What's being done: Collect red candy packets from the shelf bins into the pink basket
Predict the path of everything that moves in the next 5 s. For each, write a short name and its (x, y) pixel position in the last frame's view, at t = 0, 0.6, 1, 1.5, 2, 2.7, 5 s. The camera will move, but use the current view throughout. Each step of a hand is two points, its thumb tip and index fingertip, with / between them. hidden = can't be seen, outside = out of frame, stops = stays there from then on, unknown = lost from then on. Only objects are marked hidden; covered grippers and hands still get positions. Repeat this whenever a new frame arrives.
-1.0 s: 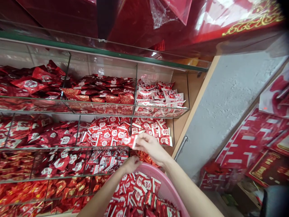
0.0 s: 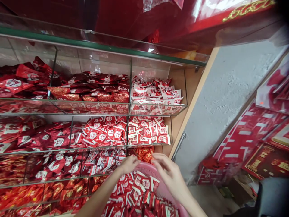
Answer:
pink plastic basket: (139, 196) (139, 197) (139, 196) (140, 197) (140, 195) (139, 206) (140, 199)
right hand: (157, 164)/(152, 159) (179, 192)/(175, 186) (181, 194)/(176, 188) (175, 172)/(172, 167) (149, 134)/(152, 135) (146, 133)/(151, 131) unknown

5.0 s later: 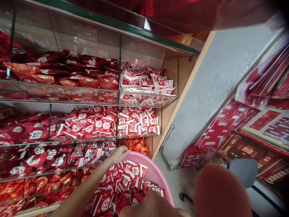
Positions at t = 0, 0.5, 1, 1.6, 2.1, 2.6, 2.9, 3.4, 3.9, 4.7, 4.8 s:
pink plastic basket: (129, 186) (128, 189) (129, 191) (130, 187) (130, 189) (128, 196) (128, 194) (128, 187) (130, 184) stops
red and white candy packet: hidden hidden hidden hidden (141, 114) (134, 159) (140, 170) hidden hidden hidden hidden

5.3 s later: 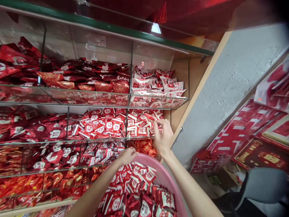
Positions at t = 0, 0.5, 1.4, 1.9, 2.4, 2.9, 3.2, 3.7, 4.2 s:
pink plastic basket: (139, 192) (138, 193) (138, 183) (139, 183) (139, 178) stops
red and white candy packet: (159, 128) (153, 167) (148, 171) hidden hidden hidden hidden hidden hidden
right hand: (156, 125)/(155, 123) (159, 163)/(159, 167) (156, 163)/(155, 167) (161, 135)/(158, 134) (146, 115)/(145, 115) (157, 115)/(156, 115) (160, 115)/(159, 116) (158, 115)/(158, 116) (140, 115)/(140, 116)

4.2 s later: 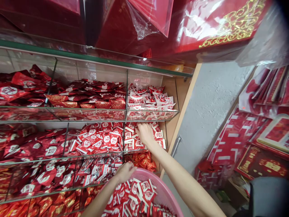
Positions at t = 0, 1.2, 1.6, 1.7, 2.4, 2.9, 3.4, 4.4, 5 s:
pink plastic basket: (139, 199) hidden (137, 204) (138, 205) (138, 205) (139, 208) outside (137, 201) (136, 200)
red and white candy packet: hidden hidden hidden hidden hidden hidden (145, 159) (136, 191) (135, 191)
right hand: (137, 128)/(137, 128) (107, 135)/(110, 136) (124, 137)/(123, 136) (134, 134)/(133, 131) (130, 132)/(131, 124) (129, 132)/(129, 124) (141, 168)/(141, 146) (136, 206)/(132, 176) (134, 205)/(132, 176)

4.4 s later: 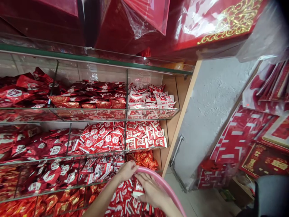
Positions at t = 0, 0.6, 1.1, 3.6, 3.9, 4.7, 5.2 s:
right hand: (139, 203)/(134, 175) (136, 202)/(134, 174) (141, 133)/(140, 129) (142, 151)/(139, 145) (169, 170)/(167, 165) (178, 191)/(175, 187) (171, 182)/(168, 180)

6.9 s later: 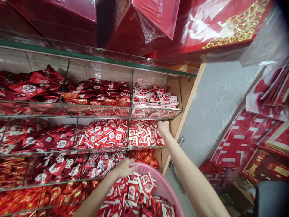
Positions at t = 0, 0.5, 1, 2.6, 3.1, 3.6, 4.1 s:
pink plastic basket: (138, 196) (137, 200) (136, 198) (137, 195) (139, 194) (138, 194) (138, 203)
red and white candy packet: hidden (158, 137) (141, 171) hidden hidden hidden hidden

